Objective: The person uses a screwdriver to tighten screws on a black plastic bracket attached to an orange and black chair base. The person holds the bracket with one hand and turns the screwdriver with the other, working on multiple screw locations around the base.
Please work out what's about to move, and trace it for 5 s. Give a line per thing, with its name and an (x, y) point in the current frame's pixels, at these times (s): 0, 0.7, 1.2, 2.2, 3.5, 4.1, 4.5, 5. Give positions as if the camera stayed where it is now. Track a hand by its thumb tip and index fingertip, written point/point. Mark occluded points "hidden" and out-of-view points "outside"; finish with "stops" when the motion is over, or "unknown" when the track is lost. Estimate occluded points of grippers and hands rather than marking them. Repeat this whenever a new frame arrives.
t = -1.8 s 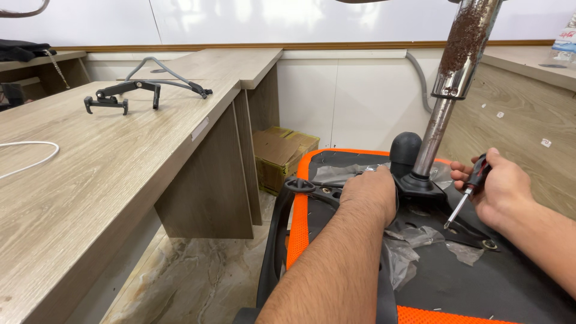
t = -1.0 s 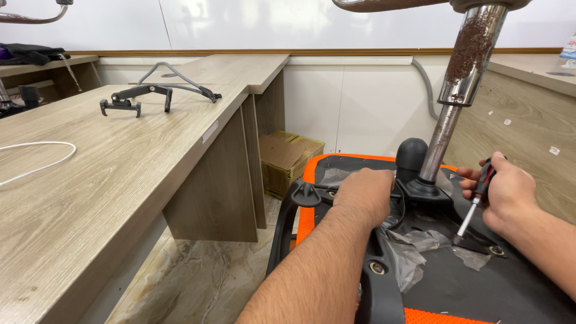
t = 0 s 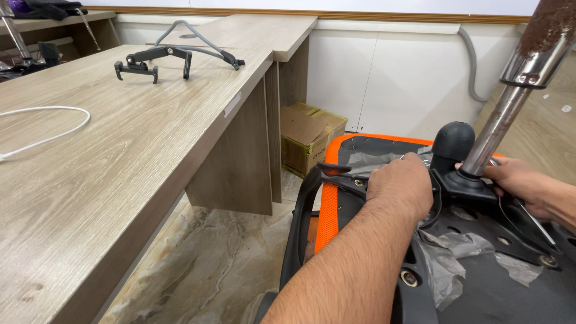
red and black screwdriver: (511, 193) (503, 192) (506, 188) (531, 170) (454, 144) (451, 188) (431, 189) (438, 197)
orange and black office chair: (461, 200) (457, 200) (461, 198) (457, 201) (456, 199) (456, 206) (447, 208) (451, 215)
left hand: (416, 191)/(408, 175) (415, 195)/(402, 180) (416, 194)/(403, 178) (391, 163)/(388, 160) (364, 158)/(362, 164) (389, 167)/(378, 142) (378, 178)/(368, 154) (341, 174)/(339, 176)
right hand: (461, 169)/(469, 181) (459, 169)/(469, 175) (473, 141)/(477, 161) (569, 108)/(539, 137) (499, 101)/(474, 126) (396, 160)/(399, 170) (388, 164)/(398, 168) (394, 169)/(402, 175)

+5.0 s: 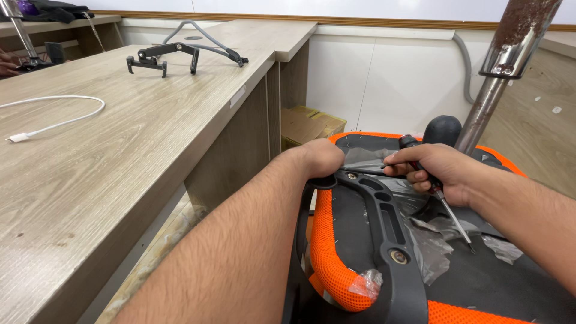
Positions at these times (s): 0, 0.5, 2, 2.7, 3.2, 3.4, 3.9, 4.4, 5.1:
red and black screwdriver: (433, 184) (410, 186) (415, 187) (425, 191) (438, 153) (428, 153) (413, 120) (410, 122) (402, 122)
orange and black office chair: (445, 202) (440, 201) (448, 193) (447, 193) (449, 194) (452, 192) stops
left hand: (340, 164)/(337, 167) (345, 171)/(343, 167) (358, 171)/(355, 165) (348, 174)/(353, 167) (342, 170)/(344, 161) (345, 166)/(344, 160) (349, 167)/(357, 166) (348, 167)/(355, 166) (348, 172)/(356, 168)
right hand: (391, 158)/(398, 164) (364, 169)/(366, 172) (371, 167)/(374, 174) (378, 157)/(390, 172) (458, 97)/(434, 110) (437, 95)/(436, 107) (445, 77)/(447, 81) (433, 80)/(434, 84) (413, 85)/(423, 78)

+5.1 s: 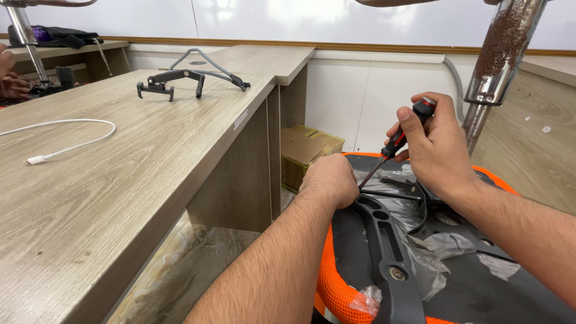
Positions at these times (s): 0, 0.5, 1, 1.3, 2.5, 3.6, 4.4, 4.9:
red and black screwdriver: (395, 144) (393, 140) (393, 141) (383, 138) (388, 138) (395, 140) (396, 138) (399, 144)
orange and black office chair: (445, 207) (446, 207) (446, 207) (441, 206) (445, 209) (452, 207) (459, 209) (458, 212)
left hand: (346, 191)/(353, 186) (373, 181)/(365, 172) (367, 181)/(367, 178) (364, 181)/(364, 175) (366, 180)/(364, 177) (374, 178)/(372, 175) (379, 177)/(380, 174) (382, 180)/(382, 175)
right hand: (404, 110)/(413, 104) (388, 122)/(413, 119) (392, 122)/(411, 124) (391, 117)/(389, 117) (395, 115)/(391, 115) (396, 120)/(397, 124) (403, 122)/(398, 120) (402, 124)/(399, 126)

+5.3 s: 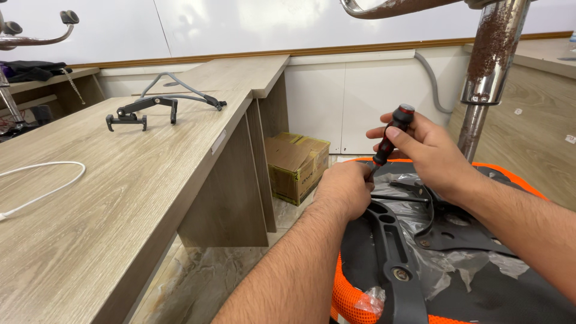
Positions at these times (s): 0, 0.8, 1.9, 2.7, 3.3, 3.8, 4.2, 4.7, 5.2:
red and black screwdriver: (385, 148) (377, 146) (382, 145) (392, 147) (479, 136) (505, 185) (501, 185) (498, 192) (486, 176)
orange and black office chair: (448, 212) (448, 209) (454, 209) (450, 206) (454, 202) (452, 206) (451, 203) (449, 206) (451, 208)
left hand: (369, 187)/(370, 181) (366, 187)/(366, 182) (370, 187)/(367, 181) (349, 183)/(348, 178) (348, 194)/(352, 190) (363, 199)/(354, 194) (359, 197)/(352, 193) (359, 197)/(351, 193) (362, 200)/(345, 188)
right hand: (390, 128)/(382, 122) (386, 133)/(379, 129) (381, 128)/(393, 125) (396, 122)/(395, 121) (512, 99)/(514, 106) (479, 151)/(463, 158) (472, 145)/(452, 160) (478, 147)/(452, 164) (511, 120)/(496, 132)

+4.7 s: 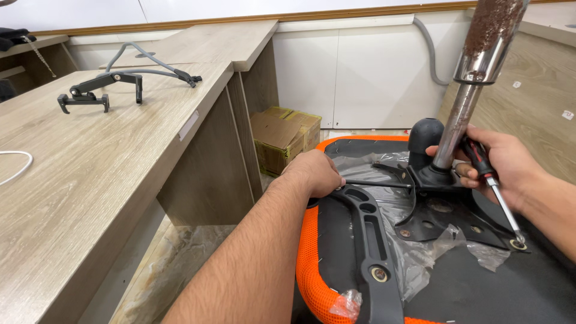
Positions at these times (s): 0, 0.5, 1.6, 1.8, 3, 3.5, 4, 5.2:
red and black screwdriver: (490, 177) (479, 162) (397, 128) (389, 129) (379, 132) (362, 124) (368, 124) (497, 134)
left hand: (342, 183)/(336, 178) (346, 186)/(329, 173) (329, 172)/(333, 166) (329, 178)/(337, 172) (336, 183)/(341, 174) (347, 166)/(344, 162) (352, 166)/(350, 165) (336, 180)/(339, 173)
right hand: (472, 128)/(443, 147) (512, 100)/(494, 113) (437, 80)/(437, 88) (419, 88)/(417, 93) (397, 95)/(403, 83) (360, 93)/(364, 82) (351, 112)/(381, 94) (519, 90)/(505, 99)

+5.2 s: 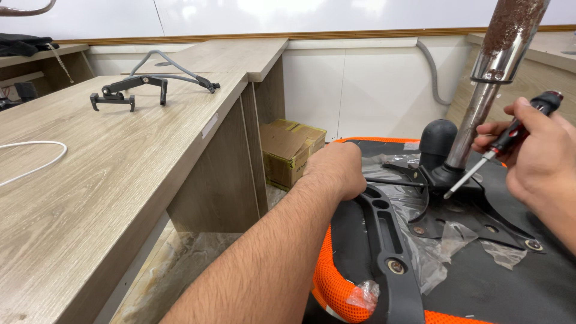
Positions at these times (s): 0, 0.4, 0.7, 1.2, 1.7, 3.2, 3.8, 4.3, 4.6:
red and black screwdriver: (504, 143) (525, 169) (520, 182) (520, 190) (523, 198) outside outside outside outside
orange and black office chair: (448, 194) (447, 196) (442, 194) (447, 197) (444, 196) (440, 201) (435, 203) stops
left hand: (350, 181)/(351, 176) (467, 177)/(423, 145) (486, 159)/(446, 154) (482, 150)/(448, 154) (486, 146)/(445, 156) (571, 258)/(523, 235) (472, 192)/(470, 185) (480, 211)/(469, 195) (478, 204)/(465, 189)
right hand: (524, 102)/(511, 110) (530, 127)/(517, 139) (518, 145)/(508, 157) (514, 153)/(503, 166) (516, 154)/(504, 168) outside outside outside outside

